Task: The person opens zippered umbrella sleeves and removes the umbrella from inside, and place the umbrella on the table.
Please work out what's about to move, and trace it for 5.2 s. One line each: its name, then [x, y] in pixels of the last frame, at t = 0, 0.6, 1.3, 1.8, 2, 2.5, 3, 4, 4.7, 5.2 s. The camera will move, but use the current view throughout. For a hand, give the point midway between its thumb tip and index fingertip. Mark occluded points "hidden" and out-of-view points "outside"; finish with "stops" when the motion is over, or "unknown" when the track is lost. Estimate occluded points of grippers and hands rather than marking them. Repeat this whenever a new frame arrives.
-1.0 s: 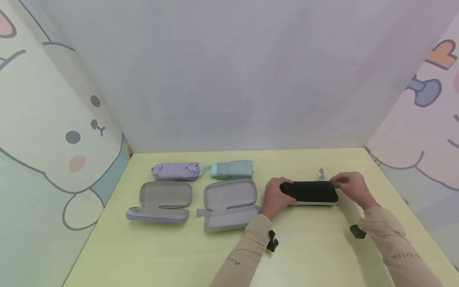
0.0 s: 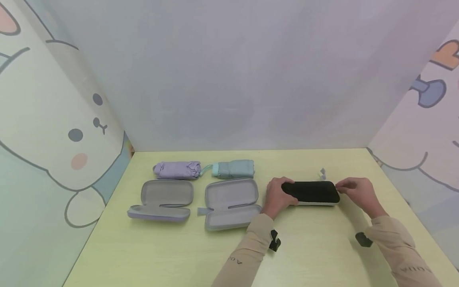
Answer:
right hand: [342, 189] [342, 191] [344, 194] [345, 196] [346, 198] [348, 202] [348, 204] [348, 206] [348, 209] [346, 210]

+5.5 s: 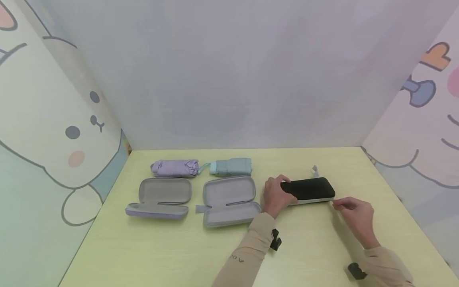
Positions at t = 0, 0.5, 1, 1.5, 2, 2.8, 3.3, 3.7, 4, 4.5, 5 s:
right hand: [340, 206] [340, 206] [338, 206] [333, 207] [326, 209] [326, 208] [325, 207] [322, 208] [320, 209] [317, 206] [316, 206]

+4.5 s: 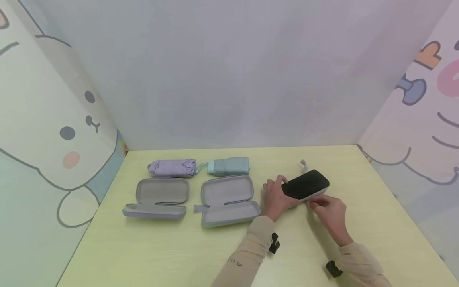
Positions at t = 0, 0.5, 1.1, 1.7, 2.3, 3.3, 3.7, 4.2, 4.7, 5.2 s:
black zippered umbrella case: [303, 188] [303, 188] [301, 187] [300, 187] [299, 186] [295, 187] stops
left hand: [297, 195] [297, 195] [298, 195] [300, 195] [301, 195] [299, 189] [300, 191] [299, 190] [299, 192] [306, 202]
right hand: [314, 204] [314, 204] [315, 203] [314, 205] [314, 206] [314, 211] stops

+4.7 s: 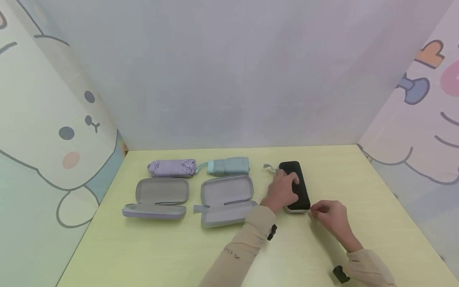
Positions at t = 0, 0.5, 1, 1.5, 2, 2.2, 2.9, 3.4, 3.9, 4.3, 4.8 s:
left hand: [299, 192] [306, 203] [307, 200] [308, 198] [308, 198] [308, 197] [307, 196] [307, 196] [308, 196] [293, 188] [289, 187]

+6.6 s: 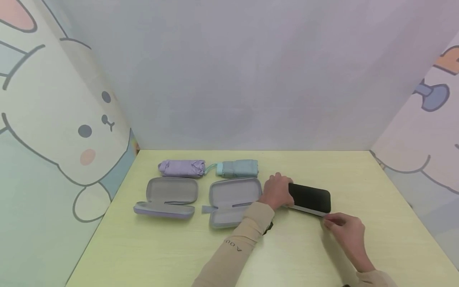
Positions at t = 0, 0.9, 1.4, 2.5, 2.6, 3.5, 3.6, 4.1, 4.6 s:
right hand: [329, 223] [325, 221] [324, 220] [311, 217] [309, 217] [299, 216] [299, 217] [302, 218] [319, 211]

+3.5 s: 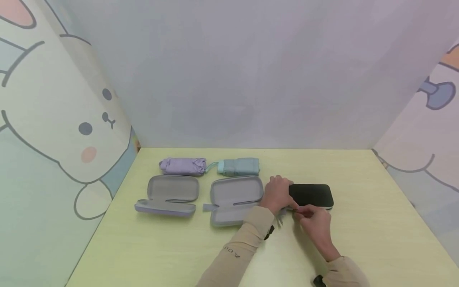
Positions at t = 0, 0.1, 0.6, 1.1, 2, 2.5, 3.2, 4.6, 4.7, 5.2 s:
black zippered umbrella case: [303, 196] [302, 196] [302, 196] [303, 197] [304, 198] [303, 199] [305, 200] [310, 211] stops
left hand: [299, 197] [299, 198] [291, 197] [293, 196] [293, 198] [294, 199] [294, 202] [299, 226] stops
right hand: [300, 215] [300, 216] [304, 217] [321, 210] [326, 185] [321, 186] [321, 188] [319, 201] [320, 201] [324, 200]

